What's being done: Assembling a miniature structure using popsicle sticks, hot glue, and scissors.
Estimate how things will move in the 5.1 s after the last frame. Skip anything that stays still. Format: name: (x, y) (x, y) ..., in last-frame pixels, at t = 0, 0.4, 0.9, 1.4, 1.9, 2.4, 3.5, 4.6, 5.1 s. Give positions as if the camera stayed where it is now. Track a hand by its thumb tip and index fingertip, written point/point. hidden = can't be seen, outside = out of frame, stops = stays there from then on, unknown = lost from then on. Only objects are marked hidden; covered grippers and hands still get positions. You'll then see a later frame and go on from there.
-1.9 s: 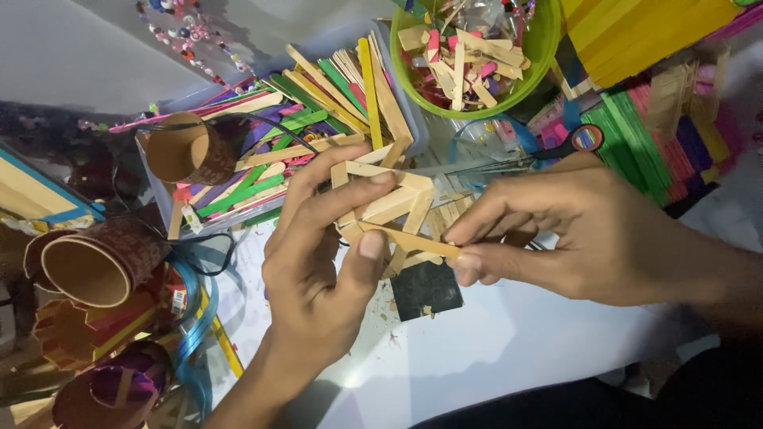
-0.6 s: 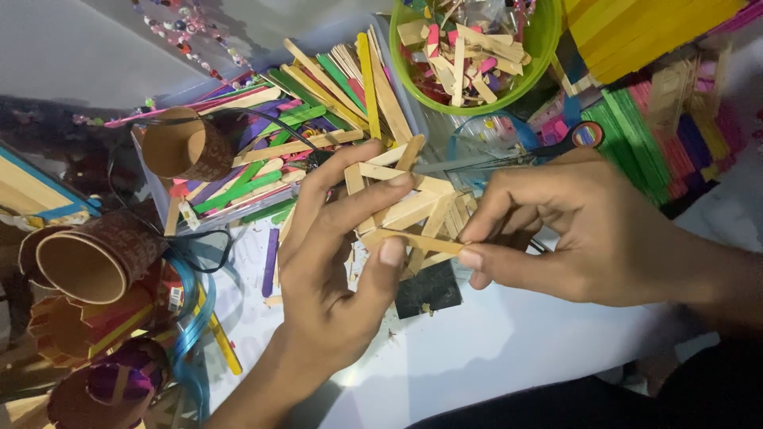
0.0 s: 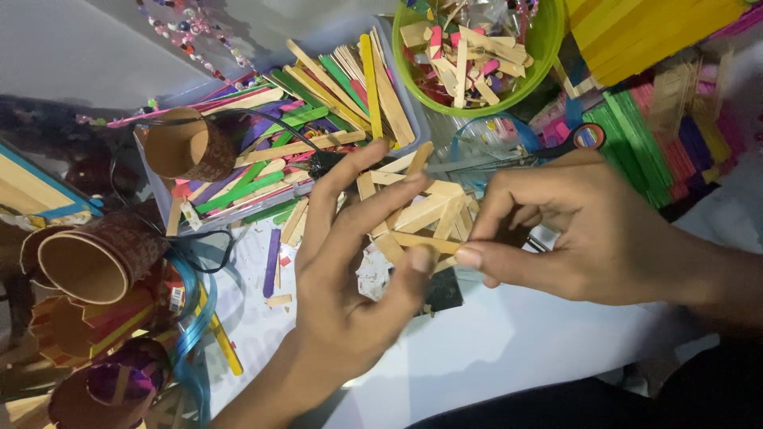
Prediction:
triangular popsicle stick structure: (420, 211) (420, 216) (394, 214) (382, 213) (279, 254) (250, 284) (279, 203) (367, 208) (369, 216)
plain wooden popsicle stick: (429, 243) (432, 245) (426, 246) (425, 238) (440, 293) stops
black hot glue gun: (328, 162) (328, 162) (328, 162) (328, 162) (328, 162) (351, 194) (541, 229) (535, 171) (467, 212)
left hand: (417, 245)/(415, 183) (408, 238)/(418, 186) (382, 235)/(392, 181) (368, 233)/(361, 157) (223, 258)/(252, 211) (177, 296)/(197, 234) (213, 202)/(262, 153) (316, 192)/(360, 161) (324, 207)/(368, 172)
right hand: (462, 263)/(475, 256) (458, 262)/(474, 258) (472, 271)/(461, 240) (481, 263)/(470, 231) (419, 247)/(413, 216) (355, 219)/(353, 208) (468, 223)/(462, 213) (486, 186)/(498, 170) (469, 220)/(471, 200)

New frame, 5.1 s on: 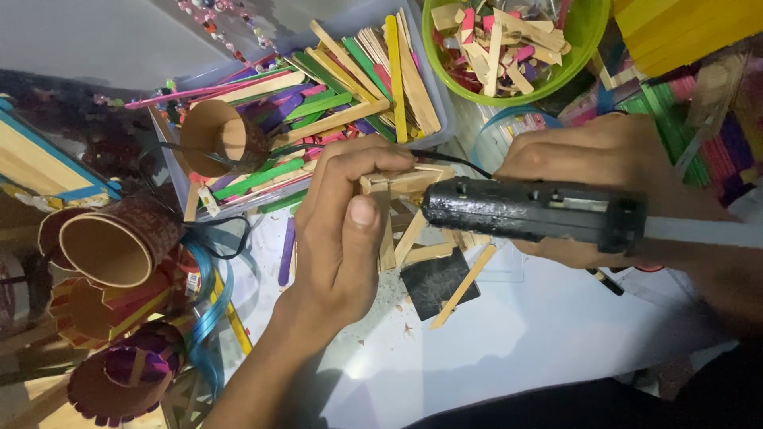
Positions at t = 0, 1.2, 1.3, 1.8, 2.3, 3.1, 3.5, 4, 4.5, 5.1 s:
triangular popsicle stick structure: (403, 212) (407, 215) (406, 215) (405, 216) (404, 215) (399, 214) (336, 204) (346, 204) stops
black hot glue gun: (531, 214) (528, 208) (531, 208) (530, 214) (535, 213) (567, 184) (535, 254) (529, 250) stops
left hand: (360, 202)/(400, 165) (371, 203)/(408, 166) (370, 204)/(407, 167) (369, 204)/(407, 167) (367, 201)/(404, 168) (367, 195)/(394, 161) (273, 188)/(323, 147) (293, 191)/(334, 149) (295, 187)/(333, 147) (294, 190)/(326, 149)
right hand: (500, 218)/(502, 197) (500, 215)/(511, 200) (502, 215)/(511, 198) (504, 222)/(510, 206) (508, 220)/(508, 200) (511, 192)/(521, 176) (497, 238)/(493, 232) (498, 218)/(508, 223) (502, 212)/(513, 218) (504, 213)/(518, 225)

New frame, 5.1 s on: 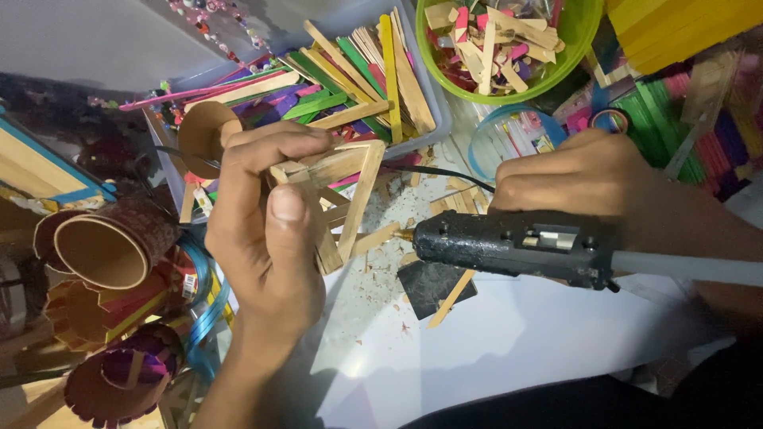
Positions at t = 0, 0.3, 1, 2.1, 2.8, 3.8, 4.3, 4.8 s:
triangular popsicle stick structure: (334, 200) (339, 199) (327, 196) (176, 259) (143, 296) (167, 289) (283, 238) (363, 200)
plain wooden popsicle stick: (455, 292) (455, 292) (455, 292) (455, 292) (455, 292) (455, 292) (443, 309) (488, 244)
black hot glue gun: (513, 245) (512, 238) (510, 242) (448, 230) (343, 190) (345, 182) (314, 162) (314, 162)
left hand: (285, 190)/(319, 149) (290, 191)/(322, 149) (280, 193)/(310, 149) (29, 316)/(126, 195) outside/(79, 229) outside/(109, 221) (191, 282)/(248, 180) (316, 217)/(349, 160)
right hand: (498, 212)/(512, 223) (498, 211)/(513, 219) (512, 249)/(515, 227) (453, 246)/(435, 190) (389, 205)/(387, 177) (386, 221)/(386, 196) (459, 294)/(457, 289) (508, 243)/(518, 201)

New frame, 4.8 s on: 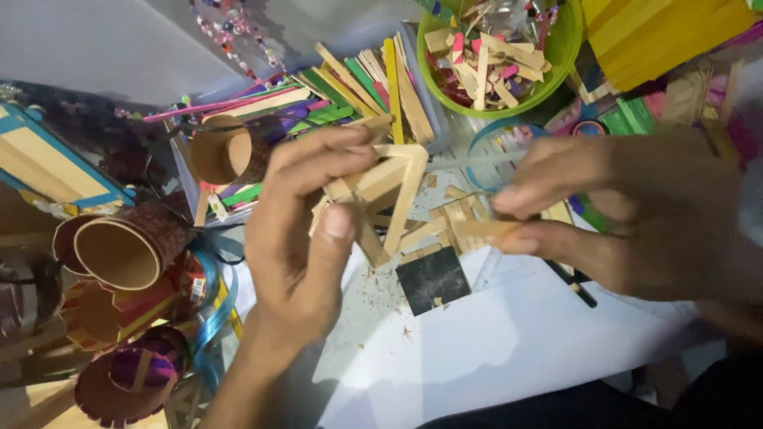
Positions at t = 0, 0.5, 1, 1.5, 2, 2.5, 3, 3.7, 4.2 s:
triangular popsicle stick structure: (376, 197) (435, 207) (436, 211) (436, 208) (439, 209) (444, 209) (444, 208) stops
plain wooden popsicle stick: (486, 229) (448, 219) (444, 219) (444, 219) (446, 218) (450, 219) (452, 218) stops
left hand: (335, 209)/(362, 163) (398, 208)/(422, 172) (401, 209)/(426, 173) (401, 208)/(425, 172) (409, 208)/(432, 171) (422, 210)/(435, 173) (427, 212)/(437, 176) (429, 212)/(438, 177) (429, 209)/(437, 169)
right hand: (504, 241)/(512, 202) (468, 255)/(474, 212) (466, 255)/(468, 216) (467, 260)/(467, 220) (461, 254)/(465, 219) (466, 252)/(466, 222) (464, 253)/(467, 225) (466, 250)/(479, 225) (465, 244)/(476, 217)

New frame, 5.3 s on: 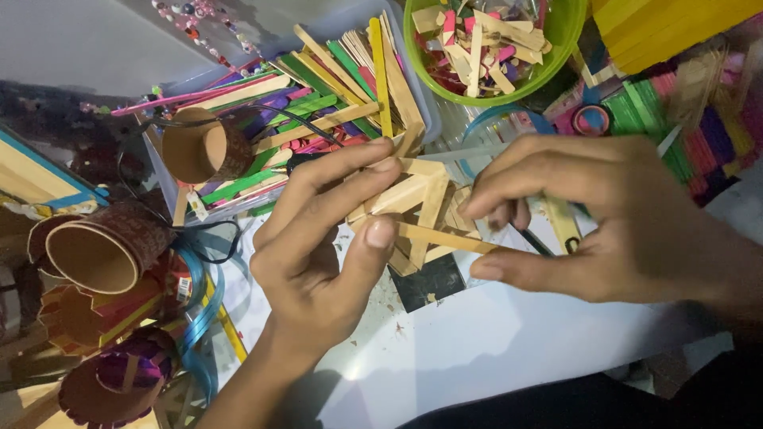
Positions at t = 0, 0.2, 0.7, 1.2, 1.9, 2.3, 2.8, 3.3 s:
triangular popsicle stick structure: (408, 209) (408, 209) (405, 209) (410, 208) (410, 199) (406, 205) (402, 203) (392, 195)
plain wooden popsicle stick: (441, 238) (439, 236) (436, 237) (434, 238) (436, 222) (423, 231) (424, 228) (411, 222)
left hand: (384, 218)/(387, 172) (381, 219)/(384, 172) (381, 224)/(383, 175) (390, 227)/(390, 177) (405, 212)/(399, 165) (369, 216)/(394, 175) (379, 219)/(386, 175) (427, 225)/(377, 167)
right hand: (475, 270)/(463, 209) (466, 267)/(461, 223) (473, 260)/(463, 227) (469, 254)/(467, 239) (462, 236)/(475, 226) (466, 250)/(465, 232) (469, 244)/(468, 227) (470, 246)/(459, 217)

